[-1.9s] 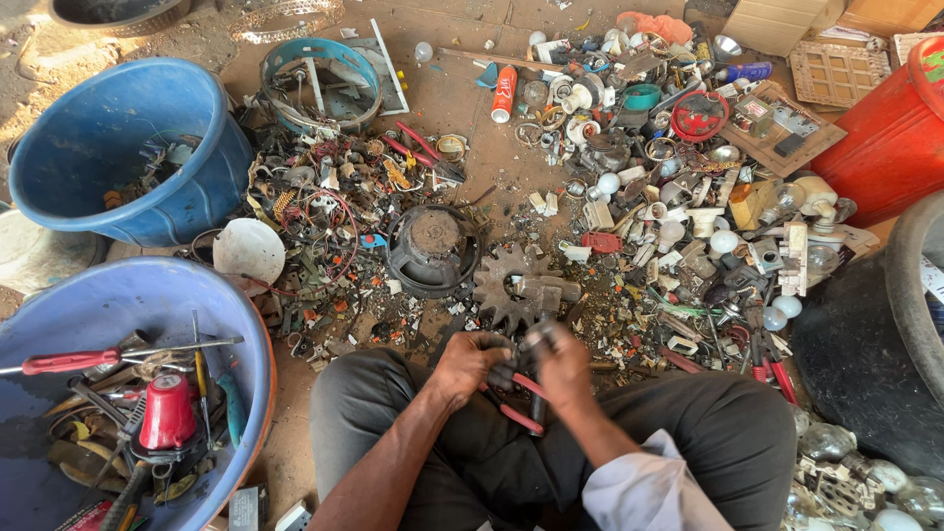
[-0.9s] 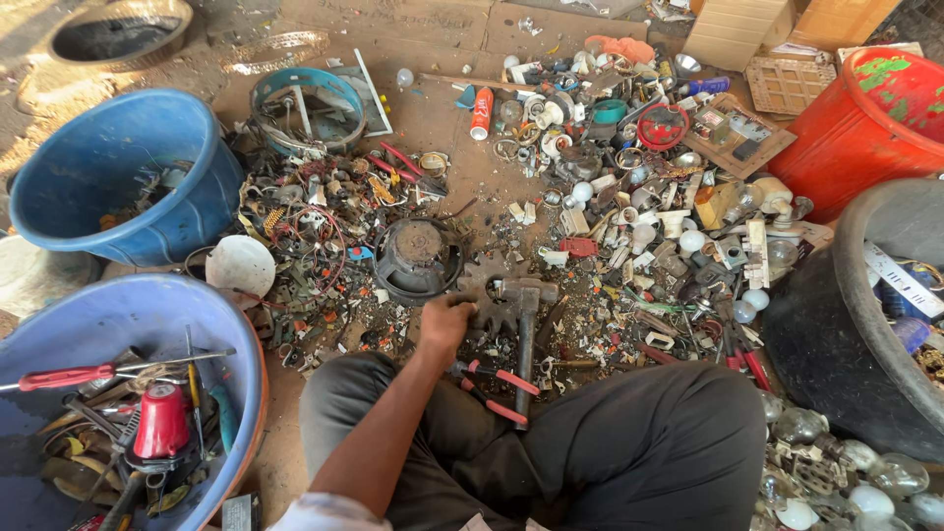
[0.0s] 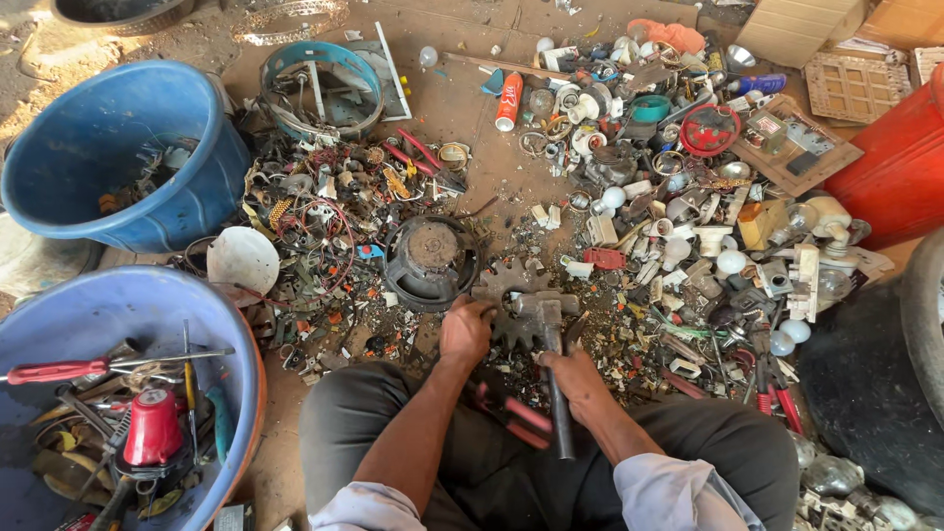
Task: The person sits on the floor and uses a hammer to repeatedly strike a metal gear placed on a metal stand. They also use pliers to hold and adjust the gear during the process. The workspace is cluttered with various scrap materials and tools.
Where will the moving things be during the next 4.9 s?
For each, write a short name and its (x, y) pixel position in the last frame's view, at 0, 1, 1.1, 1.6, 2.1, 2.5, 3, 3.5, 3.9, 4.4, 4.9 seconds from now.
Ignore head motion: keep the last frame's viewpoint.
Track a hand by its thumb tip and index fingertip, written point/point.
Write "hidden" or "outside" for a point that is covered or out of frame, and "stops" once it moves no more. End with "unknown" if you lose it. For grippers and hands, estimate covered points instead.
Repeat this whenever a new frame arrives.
metal-headed hammer: (555, 354) (515, 323) (519, 314) (520, 329) (617, 338) (522, 319) (543, 317) (534, 311) stops
left hand: (492, 312)/(492, 305) (420, 287)/(442, 288) (420, 285)/(440, 288) (411, 288)/(431, 294) (413, 289)/(433, 292) (408, 291)/(430, 294) (493, 327)/(488, 318) (487, 320)/(489, 313) (492, 318)/(489, 306) (472, 323)/(477, 319) (484, 325)/(486, 315)
right hand: (540, 360)/(545, 353) (518, 352)/(535, 349) (524, 348)/(534, 348) (526, 355)/(552, 355) (542, 338)/(548, 339) (530, 348)/(557, 351) (548, 346)/(560, 366) (534, 344)/(548, 359) stops

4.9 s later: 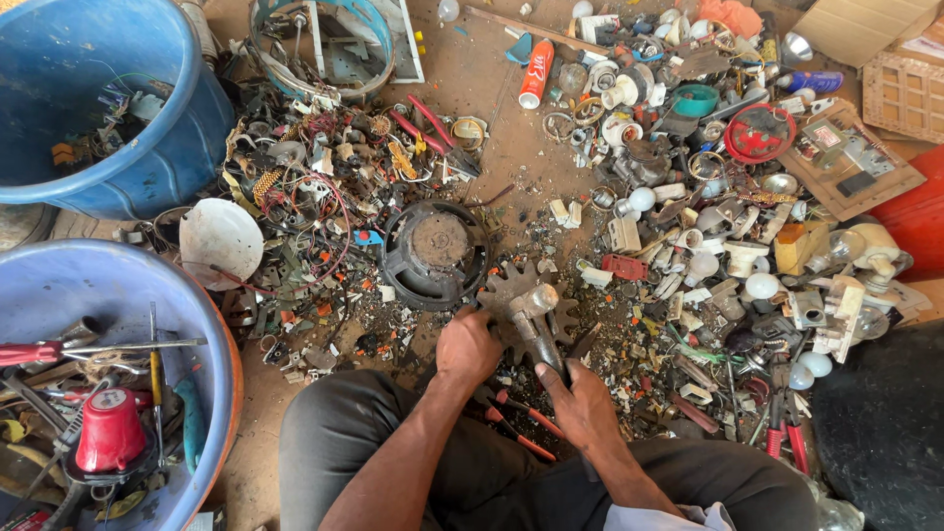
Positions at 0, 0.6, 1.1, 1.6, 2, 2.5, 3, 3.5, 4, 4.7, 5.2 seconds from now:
metal-headed hammer: (541, 333) (556, 333) (549, 334) (536, 330) (492, 339) (423, 351) (419, 349) (428, 342) (373, 364) (361, 401) (275, 404)
left hand: (488, 333)/(490, 322) (475, 333)/(489, 315) (482, 337)/(488, 316) (488, 331)/(491, 321) (479, 335)/(489, 322) (477, 332)/(489, 327) (480, 336)/(487, 337) (472, 343)/(479, 347) (474, 344)/(479, 344) (483, 342)/(492, 341) (482, 342)/(493, 331)
right hand: (540, 366)/(555, 379) (540, 366)/(552, 379) (539, 368)/(550, 380) (533, 373)/(551, 373) (530, 374)/(551, 372) (531, 371)/(555, 369) (538, 374)/(560, 368) (548, 368)/(570, 365) (552, 375)/(571, 361) (563, 377)/(573, 362) (546, 367)/(562, 353)

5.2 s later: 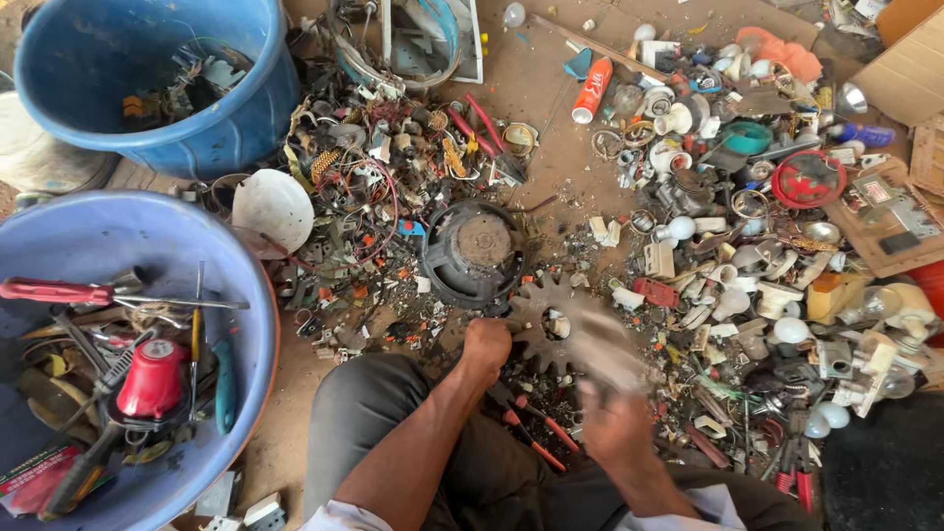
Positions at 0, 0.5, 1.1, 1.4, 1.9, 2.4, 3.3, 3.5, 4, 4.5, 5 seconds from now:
metal-headed hammer: (605, 357) (565, 351) (548, 351) (613, 337) (645, 389) (621, 423) stops
small dark metal part: hidden hidden hidden hidden hidden hidden (574, 380) (560, 338) (607, 356) hidden hidden
left hand: (504, 343)/(516, 334) (506, 339)/(518, 338) (490, 350)/(494, 349) (519, 331)/(512, 335) (532, 331)/(512, 332) (528, 330)/(513, 327) (519, 326)/(518, 332) (519, 327)/(516, 324) (520, 329)/(515, 330) stops
right hand: (583, 375)/(598, 363) (565, 381)/(582, 381) (563, 379)/(584, 379) (601, 377)/(599, 381) (622, 387)/(620, 391) (555, 443)/(552, 437) (558, 381)/(561, 369) (553, 344)/(555, 329) (601, 362)/(600, 349) outside (720, 496)/(731, 478)

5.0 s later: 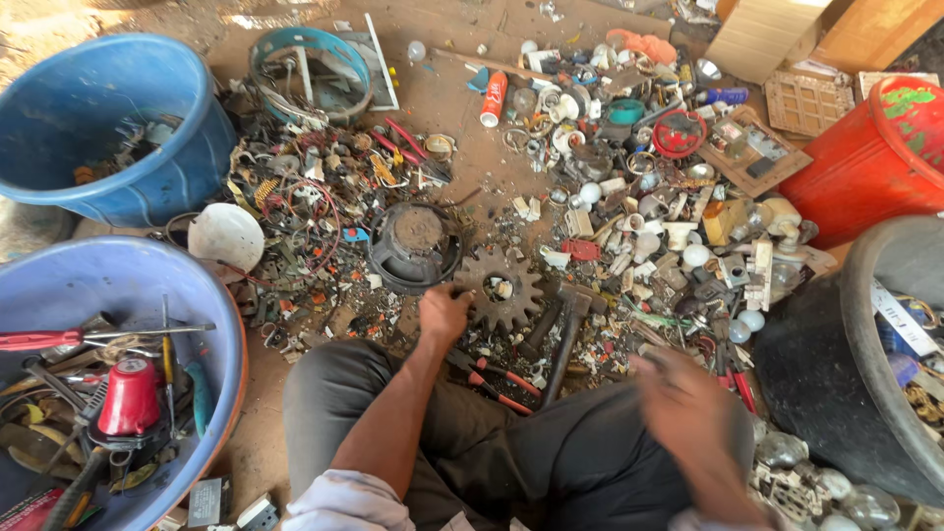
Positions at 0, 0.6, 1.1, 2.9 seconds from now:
left hand: (469, 294)/(466, 293) (464, 288)/(466, 282) (489, 299)/(488, 294) (354, 261)/(348, 253)
right hand: (647, 375)/(654, 360) (557, 349)/(583, 324) (523, 311)/(510, 312) outside

